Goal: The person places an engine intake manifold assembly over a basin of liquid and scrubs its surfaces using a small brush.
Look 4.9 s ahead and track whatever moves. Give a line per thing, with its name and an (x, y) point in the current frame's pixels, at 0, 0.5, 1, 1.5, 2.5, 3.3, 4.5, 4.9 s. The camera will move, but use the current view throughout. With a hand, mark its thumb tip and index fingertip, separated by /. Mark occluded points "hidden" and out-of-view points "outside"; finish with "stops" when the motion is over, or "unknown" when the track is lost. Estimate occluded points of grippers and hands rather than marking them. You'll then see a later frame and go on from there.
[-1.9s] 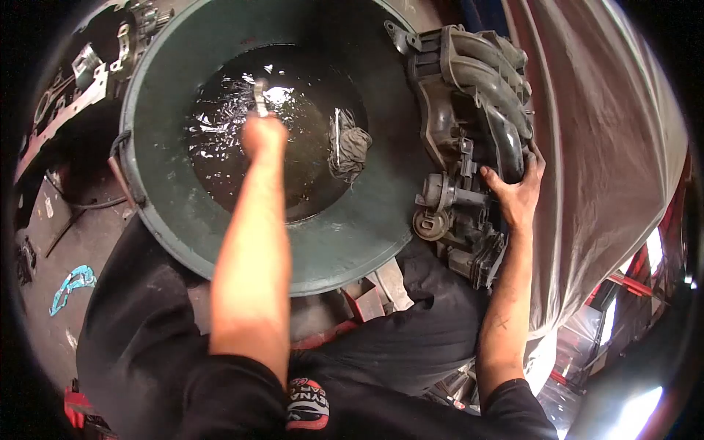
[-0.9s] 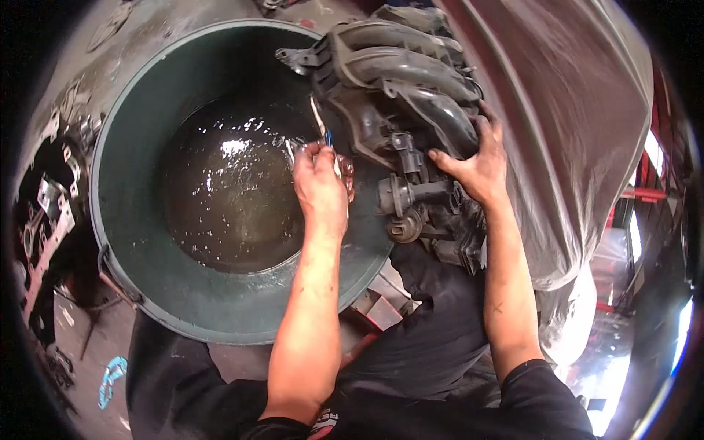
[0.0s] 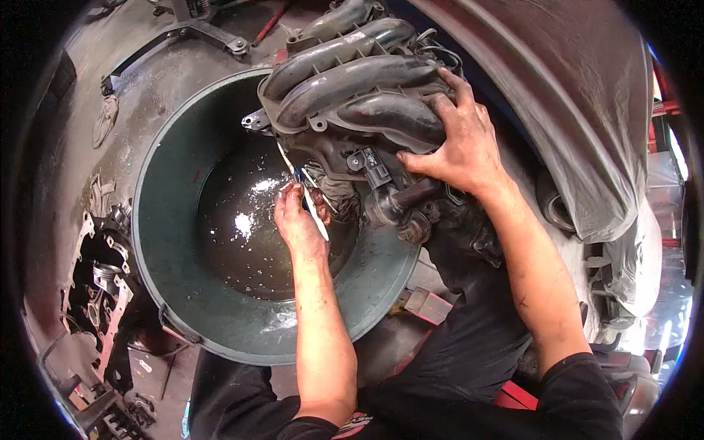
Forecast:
black engine intake manifold: (374, 123) (368, 128) (367, 135) (368, 137) (364, 139) (365, 139) (368, 142) (371, 140)
white and blue toothbrush: (303, 185) (300, 194) (297, 172) (251, 145) (220, 248) (275, 162) (286, 160) (240, 243)
left hand: (295, 185)/(299, 181) (291, 183)/(306, 179) (292, 170)/(312, 170) (253, 145)/(263, 153) (229, 241)/(231, 247) (270, 166)/(282, 172) (278, 153)/(291, 153) (246, 237)/(257, 232)
right hand: (413, 154)/(429, 100) (412, 155)/(428, 97) (410, 152)/(420, 98) (407, 153)/(417, 93) (406, 154)/(419, 98) (398, 154)/(410, 96) stops

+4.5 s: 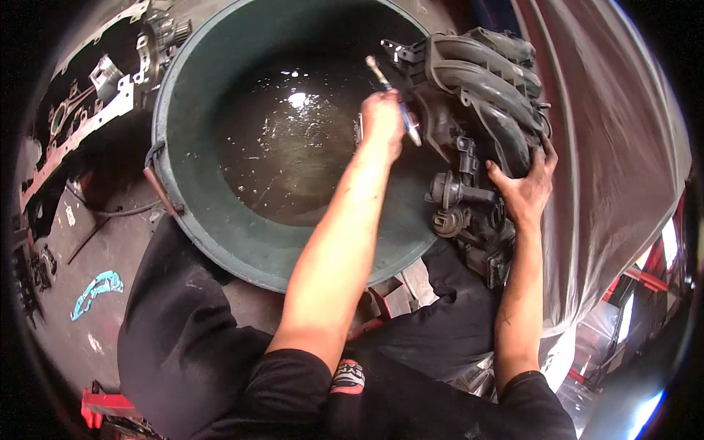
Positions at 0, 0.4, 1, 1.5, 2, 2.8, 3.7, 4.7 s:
white and blue toothbrush: (394, 99) (263, 137) (370, 105) (405, 97) (415, 103) (408, 108) (384, 97) (383, 74)
left hand: (394, 89)/(402, 97) (274, 136)/(287, 138) (362, 106)/(383, 120) (402, 100)/(414, 119) (413, 106)/(420, 129) (406, 105)/(411, 128) (388, 107)/(400, 119) (383, 79)/(372, 95)

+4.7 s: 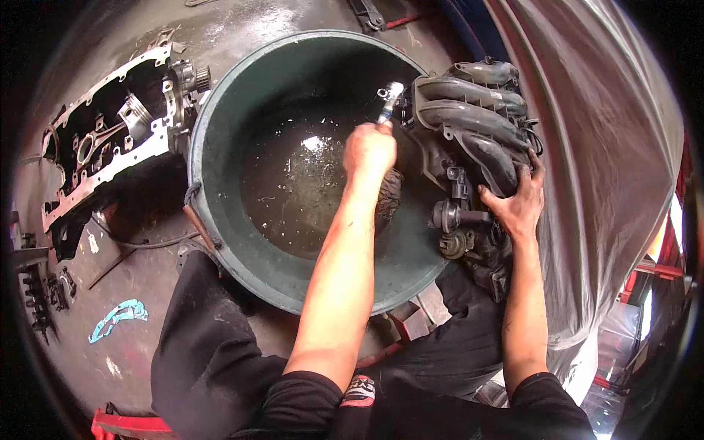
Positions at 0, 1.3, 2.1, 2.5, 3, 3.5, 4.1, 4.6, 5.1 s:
black engine intake manifold: (471, 165) (468, 164) (470, 149) (470, 150) (467, 152) stops
white and blue toothbrush: (385, 118) (410, 153) (404, 152) (429, 143) (414, 145) (437, 147) (390, 132) (378, 134) (388, 129)
left hand: (385, 123)/(377, 138) (415, 160)/(416, 175) (405, 157)/(413, 173) (434, 154)/(428, 169) (423, 151)/(418, 168) (439, 161)/(431, 177) (391, 140)/(377, 150) (378, 135)/(366, 146) (390, 136)/(376, 149)

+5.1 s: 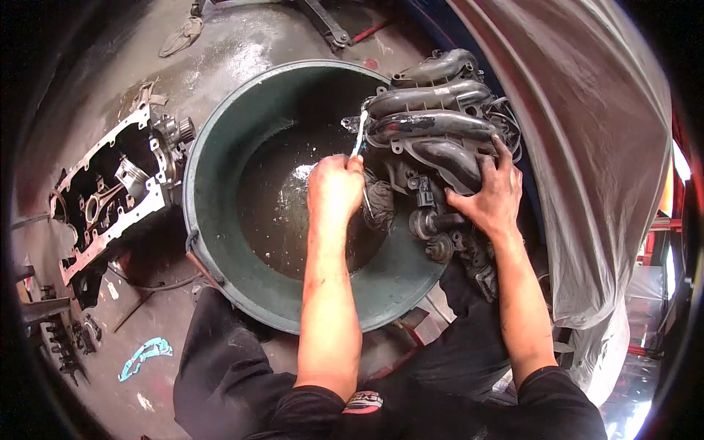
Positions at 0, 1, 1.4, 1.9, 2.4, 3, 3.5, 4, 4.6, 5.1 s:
black engine intake manifold: (435, 156) (459, 151) (465, 159) (452, 151) (433, 159) (400, 175) (387, 180) (377, 184) (385, 195) (412, 203)
white and blue toothbrush: (356, 151) (331, 189) (368, 164) (376, 166) (366, 162) hidden hidden hidden hidden hidden
left hand: (359, 157)/(350, 171) (340, 177)/(340, 184) (380, 148)/(381, 157) (379, 149)/(392, 147) (371, 153)/(383, 151) (340, 182)/(358, 180) (342, 207)/(356, 198) (349, 209)/(357, 192) (384, 213)/(382, 183) (396, 214)/(398, 182)
right hand: (458, 190)/(482, 158) (450, 194)/(475, 157) (441, 194)/(465, 158) (448, 197)/(463, 162) (503, 161)/(481, 175) (435, 204)/(443, 190) (406, 215)/(422, 194) (392, 220)/(401, 209) (368, 224)/(365, 210) (372, 257)/(364, 239)

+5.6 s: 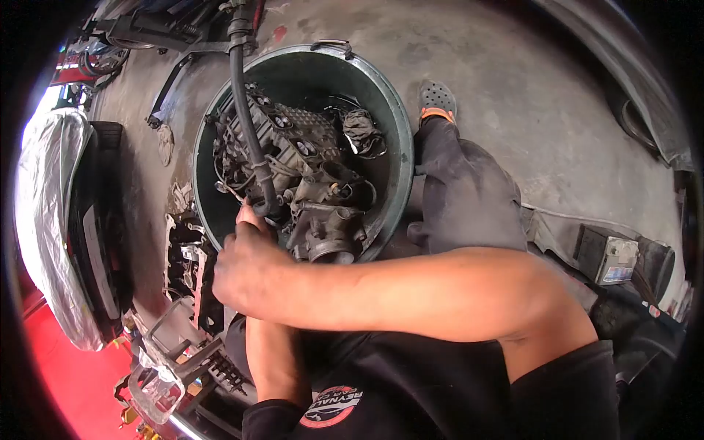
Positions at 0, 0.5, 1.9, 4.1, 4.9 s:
black engine intake manifold: (297, 165) (295, 174) (278, 208) (207, 183) (207, 167)
white and blue toothbrush: (244, 205) (246, 200) (243, 167) hidden (301, 209)
left hand: (252, 219)/(246, 209) (252, 193)/(259, 185) (248, 172)/(244, 189) (165, 204)/(170, 201) (293, 204)/(295, 204)
right hand: (244, 287)/(243, 274) (306, 134)/(339, 124) (297, 197)/(275, 213) (161, 180)/(141, 146) (162, 162)/(143, 131)

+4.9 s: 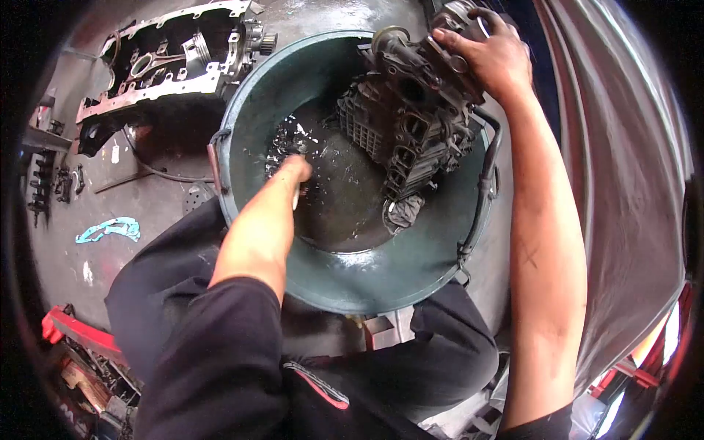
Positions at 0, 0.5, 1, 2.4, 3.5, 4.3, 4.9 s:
black engine intake manifold: (416, 101) (420, 126) (400, 117) (415, 133) (441, 82) (415, 95) (435, 105)
white and blue toothbrush: (299, 176) (338, 181) (369, 161) (347, 171) (390, 122) (338, 159) (388, 122)
left hand: (304, 166)/(299, 164) (335, 195)/(328, 188) (361, 166)/(353, 179) (342, 181)/(329, 186) (384, 125)/(372, 126) (324, 167)/(320, 157) (376, 114)/(414, 111)
right hand: (439, 35)/(479, 12) (445, 42)/(495, 22) (438, 35)/(480, 14) (442, 42)/(489, 20) (461, 33)/(494, 20) (452, 29)/(496, 19) (459, 38)/(502, 23)

